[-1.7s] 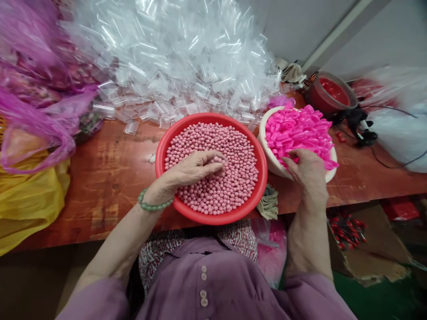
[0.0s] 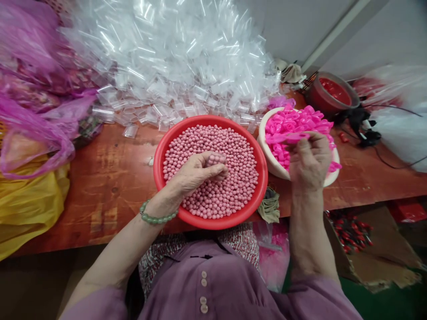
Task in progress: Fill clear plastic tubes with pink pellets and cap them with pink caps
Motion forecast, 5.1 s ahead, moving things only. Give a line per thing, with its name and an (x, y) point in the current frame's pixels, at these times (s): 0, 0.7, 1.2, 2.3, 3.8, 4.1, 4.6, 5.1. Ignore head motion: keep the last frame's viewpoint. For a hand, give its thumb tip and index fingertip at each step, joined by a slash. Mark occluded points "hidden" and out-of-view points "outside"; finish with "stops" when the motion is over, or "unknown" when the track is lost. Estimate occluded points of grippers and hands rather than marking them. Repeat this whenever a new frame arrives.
clear plastic tube with pink pellets: (216, 161) (211, 159) (210, 159) (209, 158) (208, 162) stops
pink plastic cap with handle: (287, 138) (228, 161) (234, 155) (205, 140) (206, 144) (206, 142) (207, 144) (202, 145)
left hand: (229, 166)/(224, 161) (225, 162)/(222, 158) (212, 146)/(221, 152) (221, 165)/(223, 166) (219, 161)/(215, 171) (221, 160)/(216, 168) (220, 164)/(211, 170) (217, 159)/(215, 166)
right hand: (300, 138)/(305, 136) (228, 167)/(218, 154) (230, 160)/(234, 148) (211, 145)/(215, 144) (207, 171)/(201, 148) (207, 167)/(202, 140) (213, 150)/(208, 144) (200, 173)/(199, 144)

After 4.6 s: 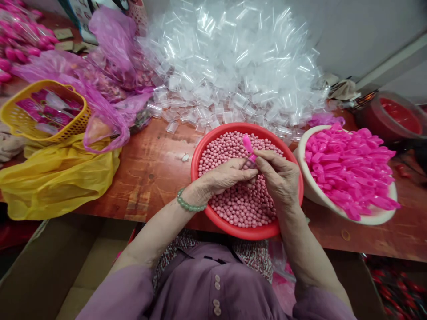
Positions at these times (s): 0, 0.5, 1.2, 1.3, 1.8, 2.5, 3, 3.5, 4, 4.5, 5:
clear plastic tube with pink pellets: (249, 167) (248, 170) (252, 174) (252, 180) (246, 165) (241, 173) (231, 204) hidden hidden hidden hidden
pink plastic cap with handle: (250, 151) (244, 151) (255, 161) (257, 166) (249, 150) (246, 159) (235, 191) hidden hidden hidden hidden
clear plastic tube with pink pellets: hidden hidden hidden hidden hidden hidden hidden hidden hidden (225, 168) (248, 180)
left hand: (265, 174)/(250, 177) (263, 168)/(254, 174) (273, 176)/(255, 184) (274, 183)/(254, 190) (260, 157)/(254, 168) (251, 146)/(255, 167) (228, 177)/(228, 204) unknown
right hand: (255, 159)/(252, 152) (234, 178)/(243, 151) (269, 172)/(258, 129) (265, 166)/(244, 139) (239, 176)/(251, 144) (234, 174)/(245, 147) (225, 196)/(228, 184) (232, 170)/(229, 164) (234, 166)/(231, 168) (231, 178)/(231, 154) (254, 190)/(253, 181)

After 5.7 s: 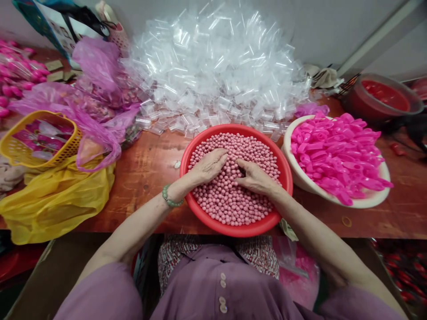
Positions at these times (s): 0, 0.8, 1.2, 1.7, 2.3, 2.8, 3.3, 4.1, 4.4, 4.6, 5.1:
clear plastic tube with pink pellets: (227, 165) (230, 161) (230, 163) (230, 162) (226, 163) (224, 163) (222, 163) (225, 166) (223, 172) (222, 169) (220, 177)
left hand: (228, 156)/(231, 155) (236, 165)/(232, 164) (239, 173)/(233, 165) (237, 171)/(236, 164) (234, 172)/(236, 164) (235, 173)/(234, 169) (237, 170)/(233, 169) (232, 176)/(234, 165) (236, 181)/(231, 174) (236, 181)/(230, 174) (234, 184)/(230, 180)
right hand: (234, 180)/(231, 174) (236, 174)/(235, 147) (235, 171)/(239, 160) (231, 174)/(228, 146) (228, 178)/(223, 149) (227, 169)/(225, 158) (221, 164)/(226, 161) (225, 186)/(222, 148) (222, 188)/(217, 152) (223, 187)/(221, 149) (218, 195)/(217, 157)

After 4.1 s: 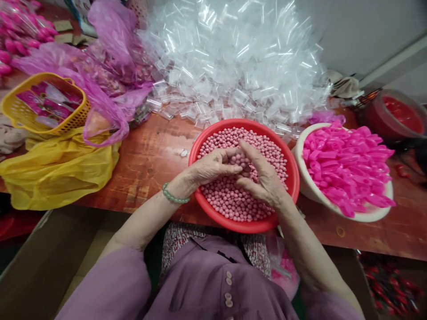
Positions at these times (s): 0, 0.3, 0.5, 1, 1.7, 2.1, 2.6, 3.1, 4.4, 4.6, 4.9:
clear plastic tube with pink pellets: (240, 162) (236, 167) (235, 164) (232, 172) (233, 173) (232, 167) (230, 167) (236, 169) (235, 176) (235, 178) (236, 175)
left hand: (247, 173)/(248, 162) (249, 178)/(243, 171) (249, 177)/(242, 170) (245, 181)/(241, 176) (244, 162)/(246, 166) (230, 134)/(252, 163) (230, 137)/(248, 163) (240, 181)/(249, 166) (236, 195)/(246, 185) (236, 195)/(245, 188) (237, 191)/(245, 180)
right hand: (236, 181)/(239, 143) (234, 183)/(234, 146) (235, 182)/(238, 144) (228, 189)/(232, 150) (284, 169)/(285, 146) (318, 176)/(319, 175) unknown

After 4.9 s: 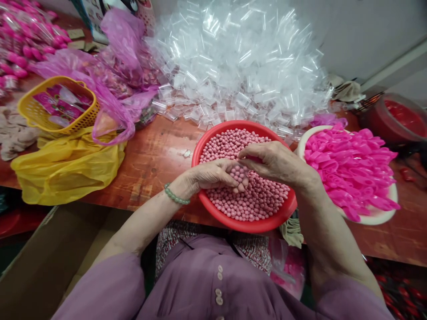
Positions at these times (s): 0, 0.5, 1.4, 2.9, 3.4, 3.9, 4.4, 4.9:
clear plastic tube with pink pellets: (238, 172) (238, 166) (232, 158) (233, 157) (229, 160) stops
pink plastic cap with handle: hidden (268, 166) (253, 156) (246, 144) (232, 150) (231, 153) (230, 155) (230, 148)
left hand: (240, 188)/(247, 178) (251, 172)/(250, 167) (246, 166)/(244, 155) (246, 166)/(245, 161) (246, 168)/(241, 169) (249, 167)/(239, 170) (247, 169)/(237, 177) (229, 134)/(240, 160)
right hand: (242, 161)/(237, 163) (262, 147)/(254, 139) (266, 141)/(270, 142) (245, 146)/(247, 133) (234, 151)/(229, 141) (234, 152)/(229, 146) (233, 155)/(227, 152) (219, 170)/(222, 138)

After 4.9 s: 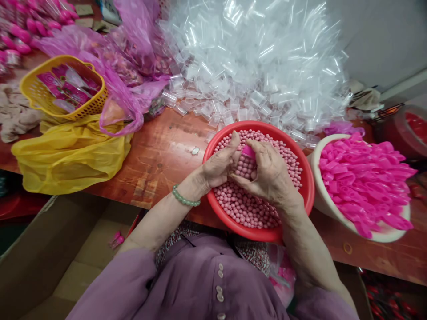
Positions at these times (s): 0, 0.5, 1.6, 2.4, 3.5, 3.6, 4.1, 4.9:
clear plastic tube with pink pellets: (244, 165) (240, 167) (243, 167) (239, 168) (241, 172) (240, 170) (244, 175) hidden
pink plastic cap with handle: (248, 151) (244, 154) (247, 154) (243, 154) (243, 159) (244, 156) (246, 161) hidden
left hand: (249, 137)/(258, 166) (243, 140)/(256, 155) (243, 135)/(248, 169) (238, 132)/(245, 157) (241, 150)/(247, 158) (240, 145)/(249, 157) (244, 148)/(253, 160) (135, 204)/(135, 199)
right hand: (232, 174)/(240, 140) (229, 174)/(235, 144) (247, 155)/(247, 147) (226, 172)/(237, 141) (230, 177)/(241, 149) (230, 176)/(242, 144) (231, 180)/(243, 148) (299, 184)/(308, 173)

